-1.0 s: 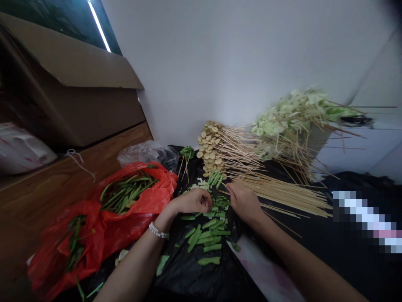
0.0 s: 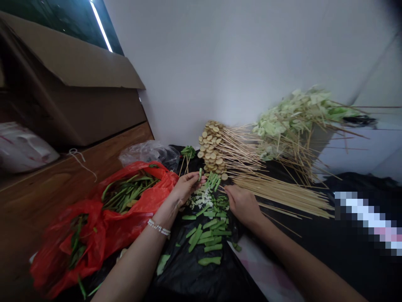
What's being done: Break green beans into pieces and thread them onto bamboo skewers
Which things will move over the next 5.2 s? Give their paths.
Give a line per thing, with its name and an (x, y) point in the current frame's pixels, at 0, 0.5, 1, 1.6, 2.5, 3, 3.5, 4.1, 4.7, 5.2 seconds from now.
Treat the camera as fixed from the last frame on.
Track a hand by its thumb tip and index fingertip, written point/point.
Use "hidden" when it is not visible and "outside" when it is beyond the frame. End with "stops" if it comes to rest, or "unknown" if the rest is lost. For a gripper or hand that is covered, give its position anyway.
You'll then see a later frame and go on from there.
bamboo skewer loaded with green bean pieces: (222, 188) (222, 189) (222, 189) (221, 189) (220, 189) (213, 179) (217, 172) (200, 175) (194, 161) (186, 159)
green bean piece: (200, 174) (203, 174) (205, 176) (207, 178) (208, 178) (193, 162) (197, 153) (183, 153) (179, 141) (181, 144)
left hand: (202, 175)/(202, 174) (204, 176)/(204, 175) (206, 179)/(206, 177) (206, 180)/(204, 177) (210, 182)/(208, 181) (194, 167)/(193, 167) (187, 168)/(188, 176) (203, 173)/(206, 177) (193, 170)/(200, 177) (188, 170)/(190, 175)
right hand: (228, 192)/(225, 193) (227, 192)/(224, 194) (227, 193)/(224, 195) (228, 194)/(225, 196) (226, 193)/(222, 195) (227, 191)/(224, 194) (231, 186)/(226, 188) (221, 199)/(221, 203) (205, 179)/(203, 186) (188, 168)/(187, 173)

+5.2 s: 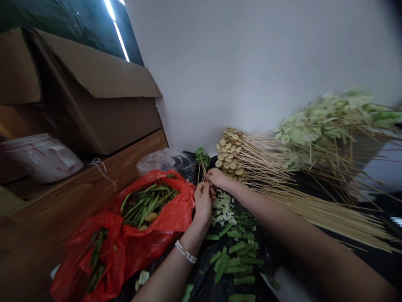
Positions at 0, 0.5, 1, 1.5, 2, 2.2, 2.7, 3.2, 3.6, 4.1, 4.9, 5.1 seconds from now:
bamboo skewer: hidden (258, 212) (266, 214) (268, 212) (265, 210) (264, 209) (257, 201) (254, 205) stops
green bean piece: hidden hidden hidden hidden (228, 219) (234, 209) (236, 194) stops
left hand: (210, 181)/(211, 187) (214, 183)/(215, 187) (226, 188)/(226, 193) (242, 213)/(230, 219) (229, 230)/(226, 226) (236, 213)/(231, 213) (239, 201)/(234, 195) (240, 200)/(234, 195) (242, 203)/(236, 197) (238, 198)/(234, 194) stops
right hand: (206, 177)/(206, 183) (226, 178)/(225, 184) (263, 209)/(262, 211) (264, 203)/(259, 200) (264, 210)/(257, 206) (265, 208)/(259, 205) (259, 205)/(251, 199) (256, 209)/(247, 200) (255, 211)/(247, 203) (253, 207)/(246, 201) (256, 209)/(252, 212) (256, 209)/(252, 212)

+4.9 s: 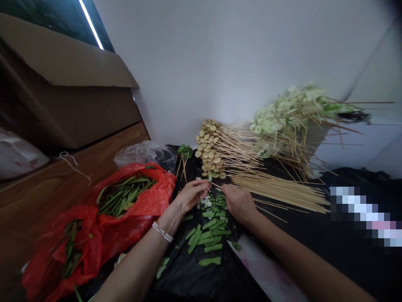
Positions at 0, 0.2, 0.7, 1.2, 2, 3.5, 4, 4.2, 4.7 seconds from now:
bamboo skewer: (225, 190) (225, 190) (223, 189) (227, 185) (228, 185) (230, 182) (226, 186) stops
green bean piece: hidden hidden hidden hidden hidden (213, 185) (200, 173) stops
left hand: (210, 184)/(208, 182) (211, 185)/(208, 182) (214, 186)/(212, 184) (215, 217)/(212, 212) (219, 232)/(213, 223) (215, 188)/(211, 191) (201, 175)/(199, 174) stops
right hand: (226, 192)/(224, 195) (227, 192)/(224, 195) (222, 191)/(221, 192) (227, 186)/(225, 187) (227, 186)/(225, 188) (230, 182)/(227, 183) (225, 188)/(222, 187) stops

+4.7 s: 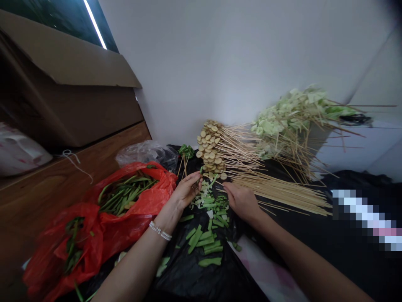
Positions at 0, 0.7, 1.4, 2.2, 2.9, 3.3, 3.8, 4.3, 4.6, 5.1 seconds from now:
green bean piece: (202, 173) (205, 175) (207, 178) (211, 180) (216, 175) (216, 175) (216, 175) (215, 175) (212, 178) (215, 175)
green bean piece: hidden hidden hidden hidden hidden hidden (213, 198) (210, 182) (202, 176) (209, 201)
left hand: (201, 176)/(200, 173) (203, 177)/(200, 173) (205, 179)/(204, 177) (212, 184)/(210, 183) (208, 249)/(209, 232) (210, 216)/(209, 212) (216, 202)/(217, 203) (211, 185)/(210, 183) (204, 178)/(203, 176) (215, 208)/(209, 204)

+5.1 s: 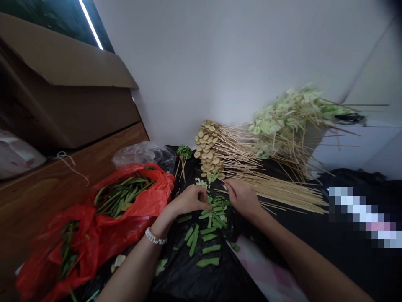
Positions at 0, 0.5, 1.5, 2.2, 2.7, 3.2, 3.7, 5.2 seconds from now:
green bean piece: (207, 201) (204, 185) (201, 175) (203, 177) (206, 179) (207, 180) (210, 174) (207, 178)
green bean piece: hidden hidden hidden hidden hidden hidden (208, 216) (200, 173)
left hand: (213, 209)/(207, 205) (208, 193)/(204, 192) (200, 179)/(202, 178) (202, 181)/(204, 180) (206, 184)/(206, 183) (207, 182)/(207, 183) (209, 221)/(207, 215) (200, 178)/(201, 176)
right hand: (227, 185)/(223, 185) (227, 185)/(223, 186) (224, 190)/(219, 187) (226, 191)/(220, 190) (224, 191)/(220, 193) (225, 190)/(220, 191) (228, 184)/(224, 184) (224, 189)/(218, 188)

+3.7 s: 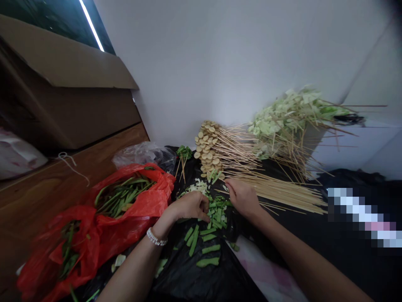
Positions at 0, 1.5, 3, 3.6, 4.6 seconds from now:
green bean piece: (216, 177) (212, 181) (212, 183) (212, 184) (217, 177)
green bean piece: (213, 175) (209, 179) (210, 182) (210, 183) (214, 174)
green bean piece: (208, 216) (200, 173) (204, 178) (206, 181) (209, 173)
left hand: (209, 221)/(207, 215) (200, 178)/(201, 177) (205, 182)/(204, 182) (206, 183)/(205, 184) (226, 211)/(215, 213)
right hand: (228, 185)/(224, 184) (224, 190)/(218, 188) (225, 192)/(220, 193) (226, 192)/(222, 195) (229, 184)/(226, 183)

